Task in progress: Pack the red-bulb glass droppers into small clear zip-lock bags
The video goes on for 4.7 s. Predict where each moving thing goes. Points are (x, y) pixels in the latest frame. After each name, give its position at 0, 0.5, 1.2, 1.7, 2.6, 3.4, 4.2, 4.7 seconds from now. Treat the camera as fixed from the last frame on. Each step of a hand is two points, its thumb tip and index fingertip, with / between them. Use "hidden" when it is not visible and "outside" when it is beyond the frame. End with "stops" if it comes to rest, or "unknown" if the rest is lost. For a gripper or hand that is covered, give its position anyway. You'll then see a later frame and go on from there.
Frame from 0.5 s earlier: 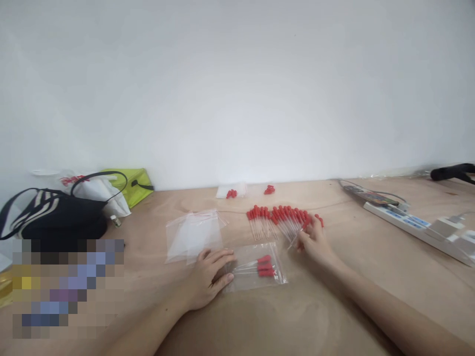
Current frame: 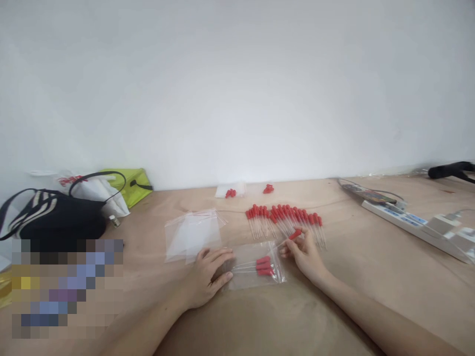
red-bulb glass dropper: (288, 240) (272, 252) (253, 258) (253, 258) (253, 258) hidden hidden hidden
red-bulb glass dropper: hidden hidden hidden (277, 213) (286, 240) (256, 253) hidden hidden
left hand: (230, 273)/(236, 259) (230, 274)/(237, 260) (229, 274)/(237, 259) (229, 275)/(238, 262) (230, 275)/(238, 260) (230, 275)/(238, 259) (233, 270)/(237, 258) (244, 254)/(240, 234)
right hand: (287, 238)/(295, 232) (275, 252)/(275, 248) (283, 224)/(281, 224) (282, 217)/(279, 211) (283, 237)/(295, 233) (269, 247)/(263, 247) (266, 254)/(267, 250) (268, 252)/(272, 247)

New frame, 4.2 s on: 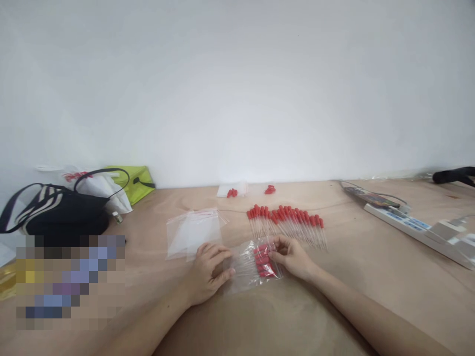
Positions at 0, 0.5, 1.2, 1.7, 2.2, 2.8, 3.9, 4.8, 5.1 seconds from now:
clear zip-lock bag: (252, 266) (253, 260) (244, 255) (219, 226) stops
clear zip-lock bag: hidden hidden hidden (182, 230) (205, 243) (246, 266) (250, 267) stops
red-bulb glass dropper: hidden hidden hidden hidden hidden hidden hidden (271, 211) (293, 238)
left hand: (233, 269)/(237, 257) (244, 253)/(241, 233) (239, 244)/(233, 239) (210, 214)/(208, 212) unknown
right hand: (266, 254)/(268, 250) (268, 252)/(273, 247) (261, 263)/(267, 260) (273, 258)/(277, 257) (271, 261)/(274, 259) (277, 260)/(276, 262) (283, 301)/(271, 290) (272, 217)/(270, 206) (294, 230)/(302, 214)

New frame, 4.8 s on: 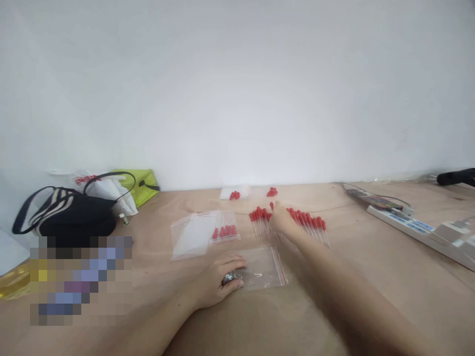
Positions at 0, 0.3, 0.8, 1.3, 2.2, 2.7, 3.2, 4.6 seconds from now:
red-bulb glass dropper: (273, 213) (295, 239) (278, 253) (262, 269) stops
red-bulb glass dropper: hidden hidden hidden hidden (300, 240) (292, 244) (270, 258) (261, 264)
left hand: (243, 284)/(249, 267) (241, 282)/(248, 262) (238, 283)/(244, 258) (240, 285)/(248, 269) (239, 282)/(249, 264) (240, 282)/(248, 263) (241, 280)/(245, 257) (239, 278)/(246, 260)
right hand: (274, 219)/(272, 207) (297, 231)/(304, 216) (284, 253)/(287, 253) (281, 263)/(278, 266) (298, 229)/(300, 236) (291, 240)/(300, 235) (279, 254)/(281, 254) (305, 235)/(313, 222)

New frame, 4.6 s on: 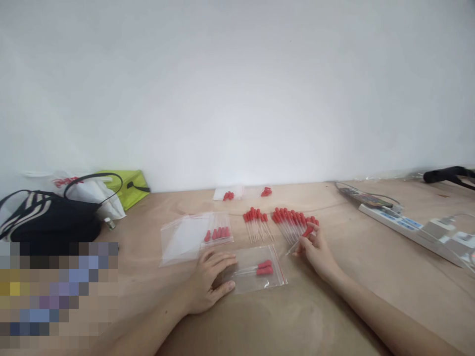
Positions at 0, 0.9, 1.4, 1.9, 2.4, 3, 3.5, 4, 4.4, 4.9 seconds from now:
red-bulb glass dropper: (299, 240) (258, 261) (254, 263) (254, 263) (254, 263) (254, 263) hidden hidden hidden hidden
red-bulb glass dropper: hidden hidden hidden (270, 217) (298, 239) (277, 252) (261, 256) (253, 258) stops
left hand: (232, 283)/(239, 264) (231, 287)/(239, 262) (230, 287)/(242, 268) (231, 288)/(242, 269) (231, 287)/(242, 268) (231, 287)/(241, 262) (230, 287)/(241, 261) (231, 288)/(242, 265) (231, 288)/(244, 272) (230, 288)/(244, 271)
right hand: (298, 236)/(307, 223) (274, 256)/(272, 252) (279, 233)/(275, 227) (270, 225)/(270, 214) (295, 239)/(306, 220) (276, 248)/(276, 246) (272, 253)/(269, 239) (273, 248)/(269, 242) (283, 222)/(283, 221) (283, 218)/(283, 214)

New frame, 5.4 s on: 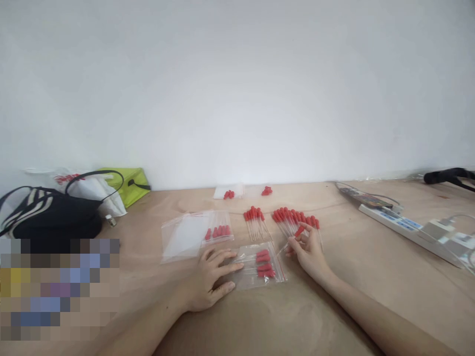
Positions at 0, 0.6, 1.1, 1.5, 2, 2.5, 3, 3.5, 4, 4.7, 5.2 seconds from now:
clear zip-lock bag: (255, 266) (255, 265) (254, 265) (254, 266) (258, 275) (261, 258) (238, 263) (219, 228) stops
clear zip-lock bag: hidden hidden hidden hidden hidden hidden (181, 234) (181, 234) (201, 244) (239, 264) (240, 267)
red-bulb glass dropper: (291, 241) (289, 248) (268, 260) (256, 262) hidden hidden hidden hidden hidden hidden hidden
left hand: (231, 285)/(245, 268) (232, 284)/(245, 267) (233, 284)/(245, 266) (232, 284)/(244, 265) (233, 291)/(246, 267) (230, 261)/(229, 243) (239, 255)/(231, 243) (220, 224)/(218, 213) unknown
right hand: (290, 238)/(299, 226) (288, 241)/(297, 236) (273, 256)/(274, 257) (271, 258)/(269, 263) (267, 258)/(275, 257) (280, 244)/(279, 246) (266, 271)/(270, 275) (272, 272)/(273, 272) (272, 273)/(273, 273) (276, 238)/(273, 240) (262, 227)/(262, 219)

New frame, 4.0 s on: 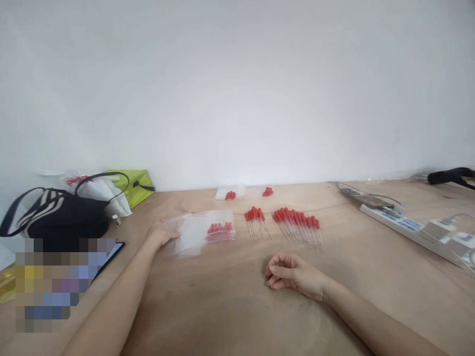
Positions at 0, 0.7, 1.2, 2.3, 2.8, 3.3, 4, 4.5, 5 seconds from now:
clear zip-lock bag: (201, 242) (237, 260) (238, 262) (252, 262) (255, 259) (257, 257) stops
red-bulb glass dropper: hidden hidden (263, 222) (292, 242) (288, 247) (276, 262) (261, 264) stops
right hand: (270, 271)/(272, 272) (275, 238)/(273, 240) (262, 227)/(263, 219) (291, 240)/(303, 231) (290, 244)/(297, 239) (279, 266)/(281, 263) (275, 267)/(281, 259) (278, 229)/(276, 233) (260, 209)/(262, 214)

